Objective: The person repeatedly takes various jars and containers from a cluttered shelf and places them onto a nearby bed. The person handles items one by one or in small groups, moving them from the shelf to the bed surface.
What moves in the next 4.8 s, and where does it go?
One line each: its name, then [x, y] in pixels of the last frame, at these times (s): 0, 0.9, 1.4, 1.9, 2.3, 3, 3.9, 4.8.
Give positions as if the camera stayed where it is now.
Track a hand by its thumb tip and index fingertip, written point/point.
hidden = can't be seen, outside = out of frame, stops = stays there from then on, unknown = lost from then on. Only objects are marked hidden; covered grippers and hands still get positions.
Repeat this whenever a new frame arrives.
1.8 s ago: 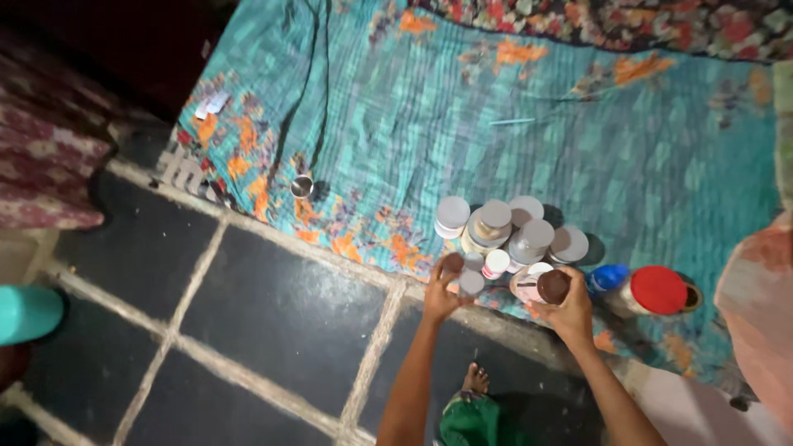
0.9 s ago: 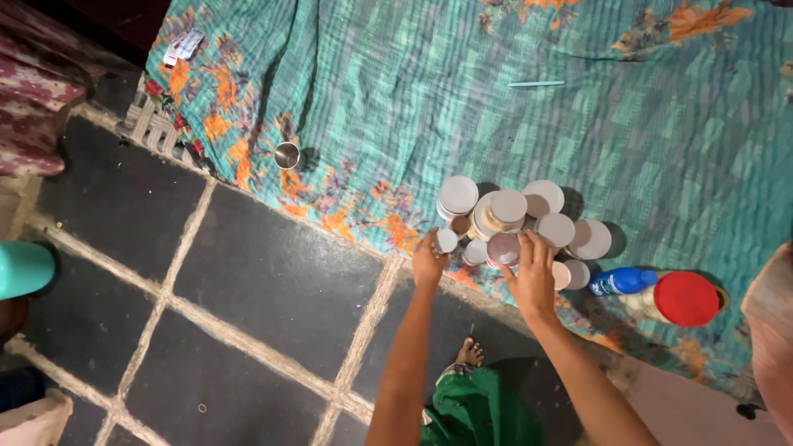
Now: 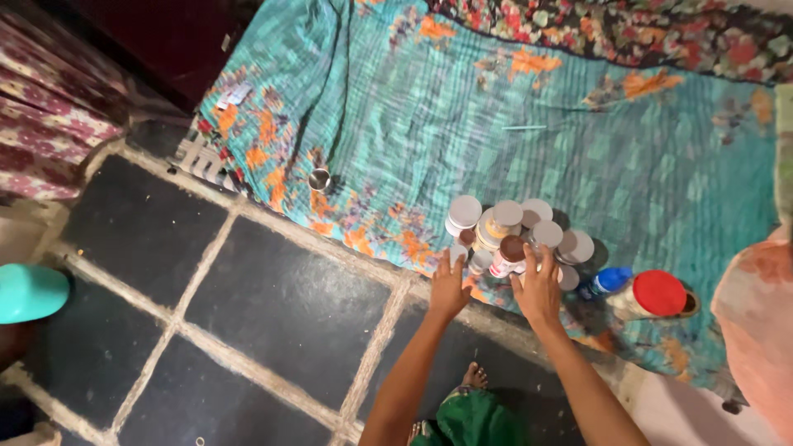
left hand: [469, 288]/[461, 254] [499, 314]/[485, 272] [643, 430]/[649, 377] outside unknown
right hand: [511, 276]/[527, 244] [532, 329]/[569, 302] outside outside unknown

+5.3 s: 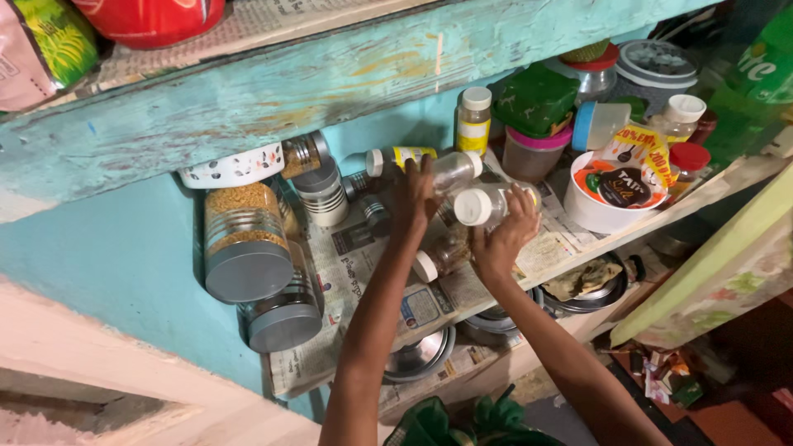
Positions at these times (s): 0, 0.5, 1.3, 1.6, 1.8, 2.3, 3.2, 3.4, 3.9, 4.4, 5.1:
white-lidded jar of brown grains: [444, 255] [446, 250] [458, 221] [470, 211] [465, 213] [470, 290] outside outside outside outside outside
clear white-lidded jar: [493, 204] [477, 196] [512, 191] [522, 196] [520, 211] [549, 285] outside outside outside outside outside
slim clear bottle with white cap: [449, 172] hidden hidden hidden hidden [435, 226] stops
left hand: [440, 196]/[425, 162] [457, 222]/[432, 189] [468, 225]/[460, 168] [472, 240]/[454, 187] [471, 241]/[444, 212] [473, 286]/[422, 257] outside outside outside outside outside
right hand: [478, 221]/[511, 192] [474, 207]/[508, 175] [490, 200]/[528, 176] [492, 207]/[526, 182] [490, 221]/[519, 190] [484, 274]/[501, 217] outside outside outside outside outside

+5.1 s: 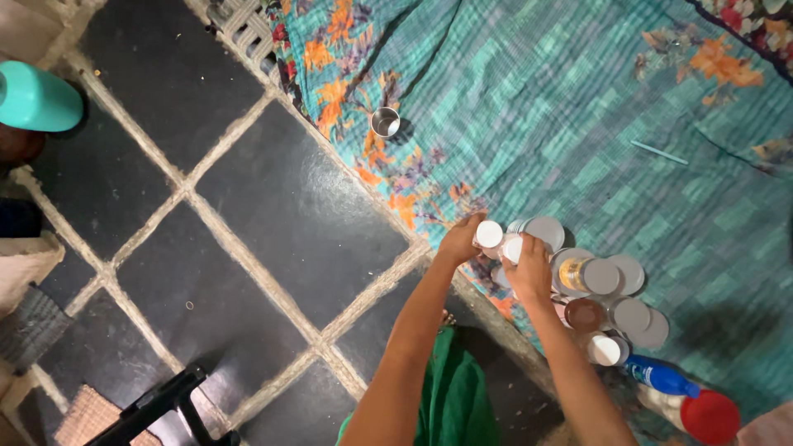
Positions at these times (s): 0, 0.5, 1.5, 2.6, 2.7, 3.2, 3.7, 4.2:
white-lidded jar of brown grains: [486, 237] [507, 238] [530, 263] stops
clear white-lidded jar: [511, 249] [530, 261] [561, 286] stops
left hand: [479, 250]/[483, 214] [489, 251]/[498, 217] outside outside outside outside outside outside
right hand: [504, 260]/[522, 233] [529, 273]/[555, 241] outside outside outside outside outside outside

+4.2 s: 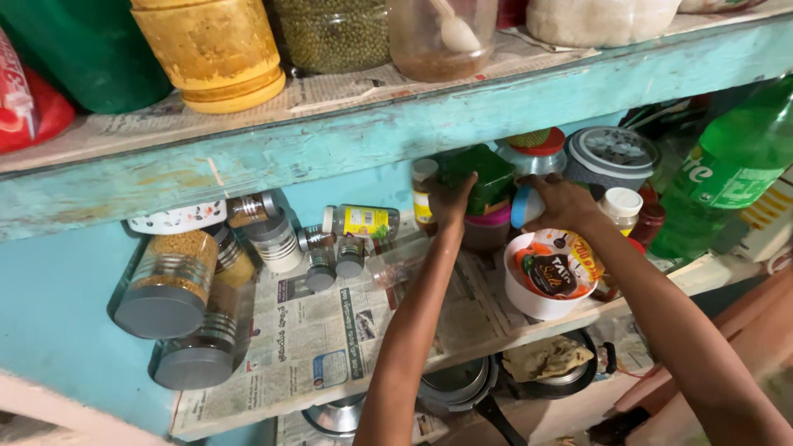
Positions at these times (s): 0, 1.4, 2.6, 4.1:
dark green container: [477, 177] [330, 274] outside outside
clear tub with blue lid: [533, 206] [420, 251] outside outside
left hand: [474, 176]/[443, 171] [347, 298]/[309, 273] outside outside
right hand: [526, 233]/[521, 178] [416, 277]/[438, 227] outside/[125, 441] outside

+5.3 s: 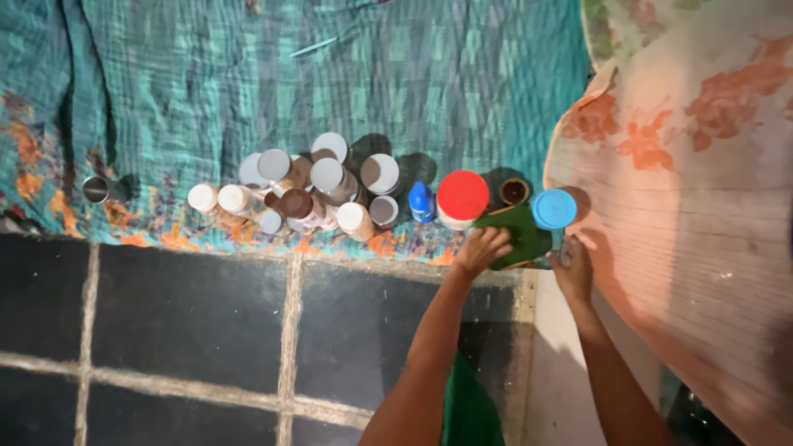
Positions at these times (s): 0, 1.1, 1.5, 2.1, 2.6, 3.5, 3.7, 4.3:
dark green container: [513, 235] [512, 212] stops
left hand: [501, 248]/[509, 245] [511, 403]/[501, 353] outside unknown
right hand: [547, 250]/[568, 232] [573, 403]/[667, 377] outside unknown

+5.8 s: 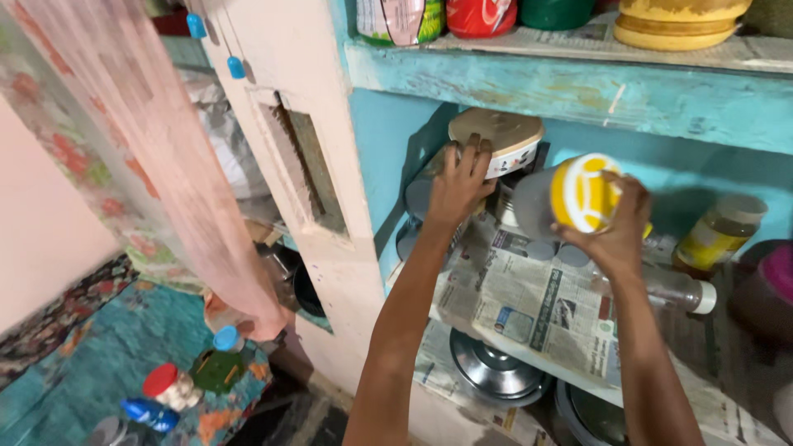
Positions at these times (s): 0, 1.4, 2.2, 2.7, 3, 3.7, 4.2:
white patterned box with beige lid: [497, 140] [461, 332] [543, 310] [548, 308] [551, 301] stops
container with yellow and white lid: [572, 198] [567, 290] [638, 309] [652, 307] stops
grey-lidded jar of yellow lentils: [430, 188] [430, 188] [430, 188] [430, 188] [488, 253] [495, 246] [487, 236]
left hand: [493, 181]/[488, 143] [455, 369]/[446, 345] [510, 334]/[523, 320] [494, 308]/[465, 261] [496, 300]/[474, 250] [511, 256]/[503, 195] [513, 262]/[452, 220]
right hand: [556, 230]/[606, 177] [538, 311]/[577, 270] [623, 342]/[660, 306] [553, 334]/[573, 304] [509, 301]/[521, 263] [518, 295]/[535, 260] [487, 261]/[472, 203]

